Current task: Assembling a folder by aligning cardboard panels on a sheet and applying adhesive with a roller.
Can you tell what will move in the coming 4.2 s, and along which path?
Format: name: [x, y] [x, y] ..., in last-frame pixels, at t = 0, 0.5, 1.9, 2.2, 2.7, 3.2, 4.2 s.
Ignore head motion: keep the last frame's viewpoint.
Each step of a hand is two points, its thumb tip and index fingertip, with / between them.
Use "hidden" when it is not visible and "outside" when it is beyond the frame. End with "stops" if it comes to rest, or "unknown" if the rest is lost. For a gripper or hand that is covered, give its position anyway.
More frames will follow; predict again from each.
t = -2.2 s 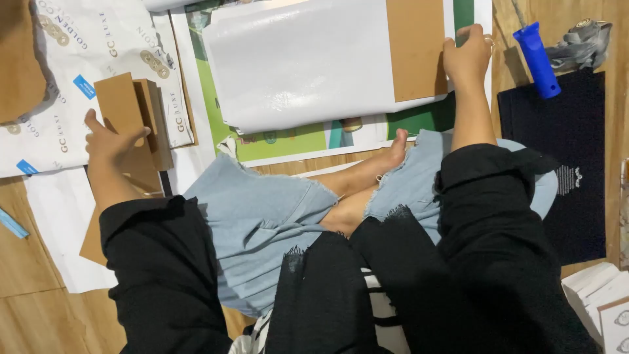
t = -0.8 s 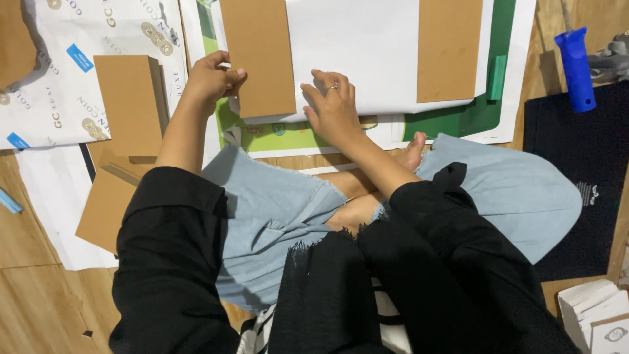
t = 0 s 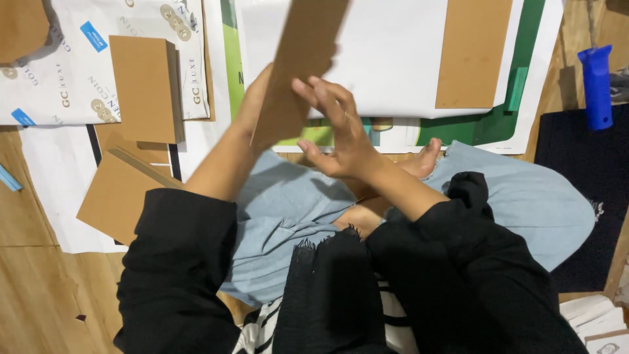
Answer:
narrow brown cardboard panel: [300, 59] [288, 64] [283, 48] [283, 51] [286, 51] stops
left hand: [292, 59]/[323, 58] [223, 34]/[292, 38] [263, 43]/[254, 17] [265, 48]/[256, 26] [266, 50]/[259, 36] stops
right hand: [300, 137]/[318, 91] [297, 152]/[307, 99] [320, 110]/[318, 97] [324, 110]/[320, 97] [327, 106]/[325, 94] stops

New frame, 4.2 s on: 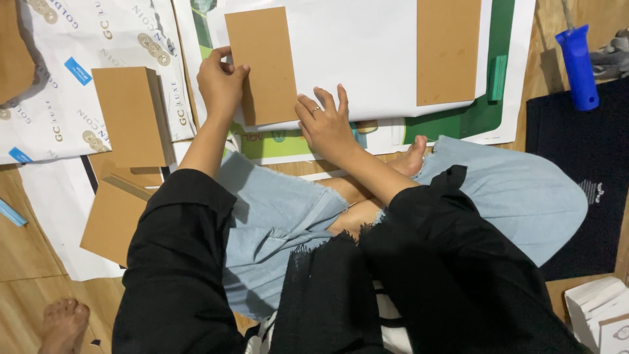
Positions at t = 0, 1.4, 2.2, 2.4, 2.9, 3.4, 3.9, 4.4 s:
left hand: [243, 67]/[234, 52] [251, 69]/[249, 52] [298, 105]/[277, 52] [298, 106]/[278, 52] [293, 106]/[276, 53] [285, 97]/[276, 55] [254, 94]/[247, 53] [187, 64]/[169, 36]
right hand: [306, 117]/[301, 108] [321, 119]/[302, 91] [316, 122]/[301, 98] [314, 123]/[299, 98] [314, 129]/[298, 101] [311, 130]/[299, 114] [312, 132]/[292, 104] [307, 133]/[292, 120]

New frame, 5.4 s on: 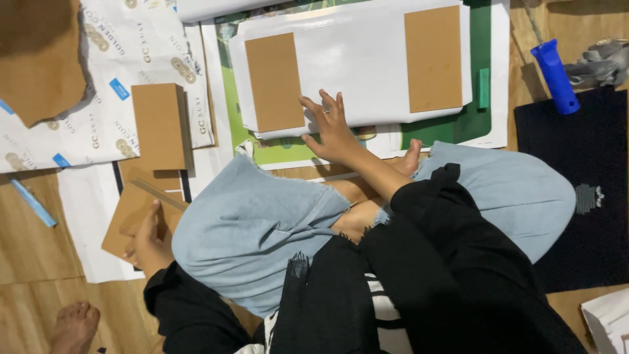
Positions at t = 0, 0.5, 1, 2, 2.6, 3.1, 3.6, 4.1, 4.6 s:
large square brown cardboard panel: [145, 228] [143, 233] [149, 235] [352, 78] [362, 55] [356, 64] stops
left hand: [168, 186]/[125, 200] [173, 201]/[131, 221] [180, 237]/[165, 222] [279, 51]/[290, 45] [292, 99]/[294, 75] [292, 92]/[299, 77] [294, 87]/[296, 78] [292, 94]/[299, 78] [291, 92]/[298, 76]
right hand: [304, 138]/[300, 97] [301, 139]/[295, 105] [303, 140]/[298, 116] [408, 77]/[415, 61] [402, 58]/[419, 31] [395, 66]/[409, 41] [390, 68]/[402, 42] stops

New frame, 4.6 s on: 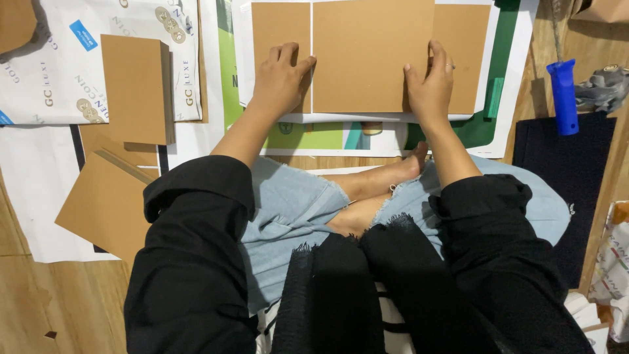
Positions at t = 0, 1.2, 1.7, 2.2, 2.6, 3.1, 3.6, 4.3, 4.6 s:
right hand: [411, 66]/[432, 42] [401, 74]/[422, 51] [400, 74]/[422, 50] [401, 74]/[423, 54] [414, 72]/[423, 63] [414, 74]/[427, 66] stops

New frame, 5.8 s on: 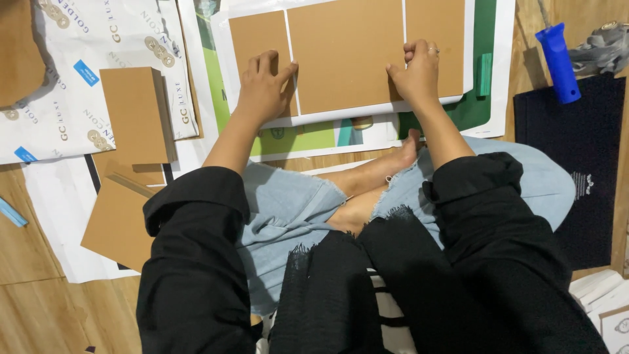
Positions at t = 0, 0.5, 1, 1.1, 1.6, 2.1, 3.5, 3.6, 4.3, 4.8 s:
left hand: [290, 83]/[295, 65] [288, 83]/[294, 63] [287, 84]/[296, 64] [288, 85]/[295, 65] [285, 88]/[295, 65] [276, 86]/[285, 53] [283, 90]/[275, 57] [283, 89]/[274, 54] [409, 90]/[409, 93] [410, 89]/[410, 87]
right hand: [390, 66]/[405, 51] [391, 66]/[405, 52] [389, 66]/[405, 53] [388, 67]/[406, 53] [397, 61]/[405, 54] [457, 53]/[485, 42] [444, 61]/[472, 51] [444, 60]/[471, 51] [452, 68]/[467, 62] [453, 68]/[468, 63]

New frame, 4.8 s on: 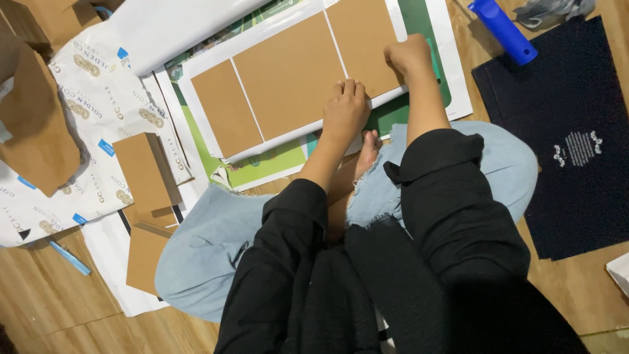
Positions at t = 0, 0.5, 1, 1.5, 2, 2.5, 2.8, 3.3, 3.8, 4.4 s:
left hand: [357, 93]/[356, 92] [353, 98]/[355, 74] [221, 148]/[205, 123] [249, 143]/[228, 108] [254, 143]/[233, 106] [253, 141]/[235, 107] [254, 141]/[235, 107] [253, 142]/[234, 107] [252, 139]/[237, 106] [254, 147]/[245, 107]
right hand: [392, 63]/[405, 54] [393, 60]/[399, 55] [384, 58]/[404, 41] [384, 63]/[405, 35] stops

